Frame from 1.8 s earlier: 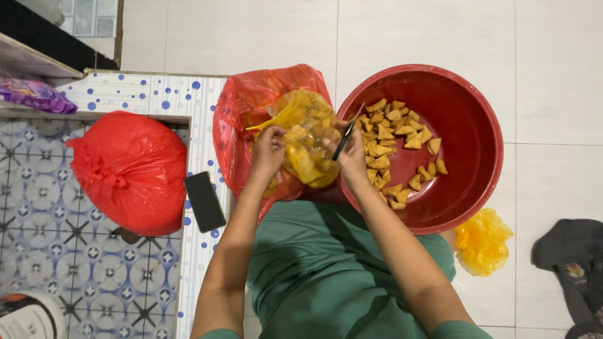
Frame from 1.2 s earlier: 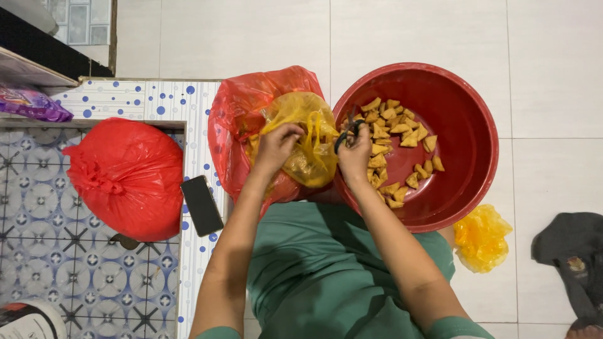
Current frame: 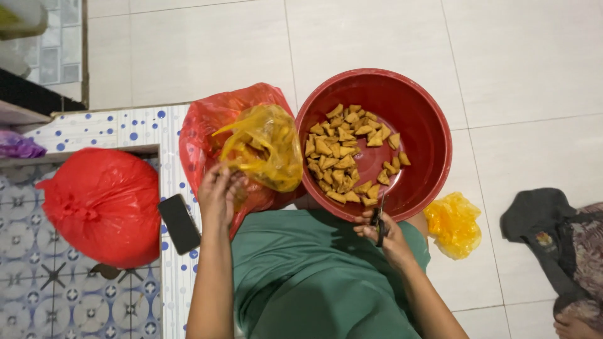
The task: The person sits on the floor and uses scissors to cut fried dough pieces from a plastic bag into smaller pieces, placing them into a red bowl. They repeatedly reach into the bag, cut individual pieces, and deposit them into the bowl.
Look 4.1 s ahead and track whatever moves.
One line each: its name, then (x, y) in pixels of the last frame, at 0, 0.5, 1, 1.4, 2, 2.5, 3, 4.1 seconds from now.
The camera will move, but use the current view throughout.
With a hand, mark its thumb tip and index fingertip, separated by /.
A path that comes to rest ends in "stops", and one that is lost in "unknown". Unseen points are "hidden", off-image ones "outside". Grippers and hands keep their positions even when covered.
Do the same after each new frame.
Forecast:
black-handled scissors: (380, 221) (367, 249) (387, 259) (382, 269) (380, 265) (385, 258) (387, 261) (387, 248)
fried dough piece: hidden (318, 207) (350, 209) (358, 214) (363, 215) (372, 220) (376, 225) (340, 166)
left hand: (227, 169)/(226, 164) (314, 218)/(316, 192) (346, 215)/(348, 195) (353, 212)/(354, 197) (358, 216)/(359, 201) (367, 220)/(366, 206) (372, 223)/(372, 209) (332, 179)/(339, 169)
right hand: (364, 230)/(365, 213) (350, 266)/(353, 234) (389, 274)/(369, 262) (387, 280)/(366, 280) (386, 270)/(363, 275) (387, 266)/(366, 267) (388, 272)/(368, 269) (386, 253)/(370, 258)

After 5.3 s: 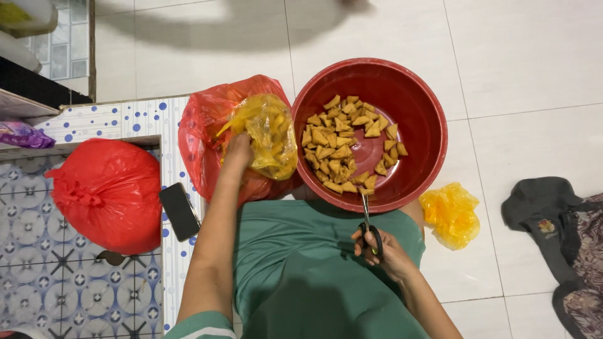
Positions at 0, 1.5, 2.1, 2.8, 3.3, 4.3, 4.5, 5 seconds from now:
black-handled scissors: (367, 227) (354, 249) (360, 248) (375, 242) (376, 236) (401, 215) (398, 218) (383, 222)
fried dough piece: hidden (337, 205) (347, 220) (329, 202) hidden hidden hidden hidden
left hand: (245, 147)/(251, 140) (333, 208)/(333, 203) (344, 221)/(350, 212) (329, 198)/(329, 196) (304, 159)/(307, 152) (344, 167)/(332, 143) (363, 164)/(359, 146) (242, 147)/(247, 140)
right hand: (365, 233)/(353, 239) (355, 260)/(338, 261) (365, 255)/(343, 264) (375, 243)/(357, 252) (376, 239)/(358, 246) (402, 217)/(381, 222) (398, 218)/(378, 224) (381, 224)/(364, 230)

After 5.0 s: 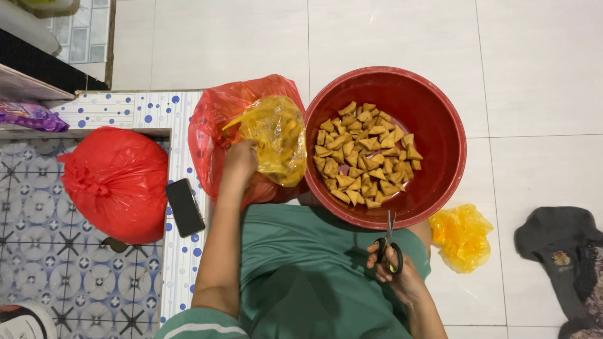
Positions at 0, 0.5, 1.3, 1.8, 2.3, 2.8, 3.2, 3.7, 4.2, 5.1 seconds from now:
black-handled scissors: (388, 244) (385, 253) (368, 267) (354, 284) (354, 293) (356, 290) (357, 291) (357, 288) (358, 285) (359, 276)
fried dough piece: hidden hidden (280, 195) (327, 232) (336, 237) (342, 229) (340, 228) (345, 228) (347, 226) (351, 233)
left hand: (251, 150)/(257, 143) (271, 153)/(282, 150) (283, 203)/(284, 188) (318, 237)/(332, 212) (327, 236)/(341, 216) (337, 239)/(342, 216) (337, 236)/(339, 218) (342, 237)/(346, 217) (342, 237)/(347, 216) (348, 242)/(350, 228)
right hand: (387, 246)/(368, 250) (383, 255)/(365, 259) (362, 275)/(349, 270) (351, 300)/(338, 292) (352, 303)/(337, 302) (354, 299)/(339, 300) (356, 299)/(339, 303) (360, 296)/(340, 301) (361, 289)/(338, 297) (353, 283)/(348, 291)

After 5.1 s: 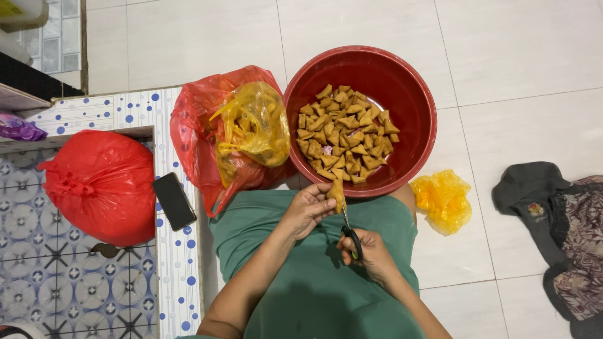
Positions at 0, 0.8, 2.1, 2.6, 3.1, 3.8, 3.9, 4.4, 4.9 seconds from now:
black-handled scissors: (349, 231) (355, 228) (364, 214) (363, 214) (351, 221) (335, 239) (336, 238) (346, 229) (348, 224)
fried dough piece: (336, 194) (343, 205) hidden hidden hidden hidden hidden hidden hidden
fried dough piece: hidden hidden hidden hidden hidden (317, 188) (319, 190) (334, 193) (339, 201)
left hand: (335, 202)/(336, 190) (339, 212)/(341, 197) (238, 128)/(241, 119) (246, 120)/(250, 127) (239, 151)/(229, 139) (313, 191)/(315, 175) (314, 193)/(318, 176) (330, 199)/(331, 185) (334, 205)/(341, 191)
right hand: (343, 237)/(340, 247) (361, 230)/(341, 244) (363, 215)/(350, 227) (361, 215)/(349, 227) (348, 224)/(337, 233) (334, 243)/(323, 256) (336, 242)/(324, 256) (343, 231)/(334, 244) (349, 229)/(338, 242)

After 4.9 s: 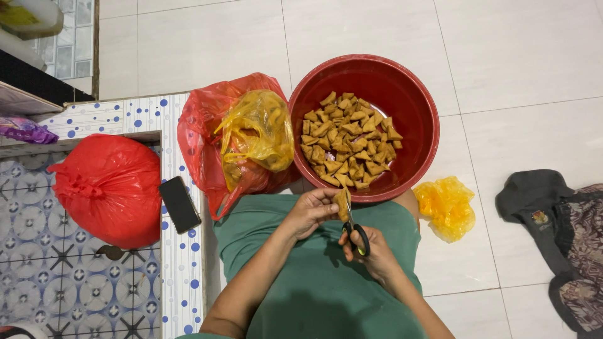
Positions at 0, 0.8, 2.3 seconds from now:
black-handled scissors: (351, 226) (374, 226) (354, 222)
left hand: (337, 208)/(344, 194) (328, 157)/(330, 142) (244, 148)/(250, 148)
right hand: (352, 230)/(341, 244) (374, 226)/(357, 236) (348, 228)/(336, 218)

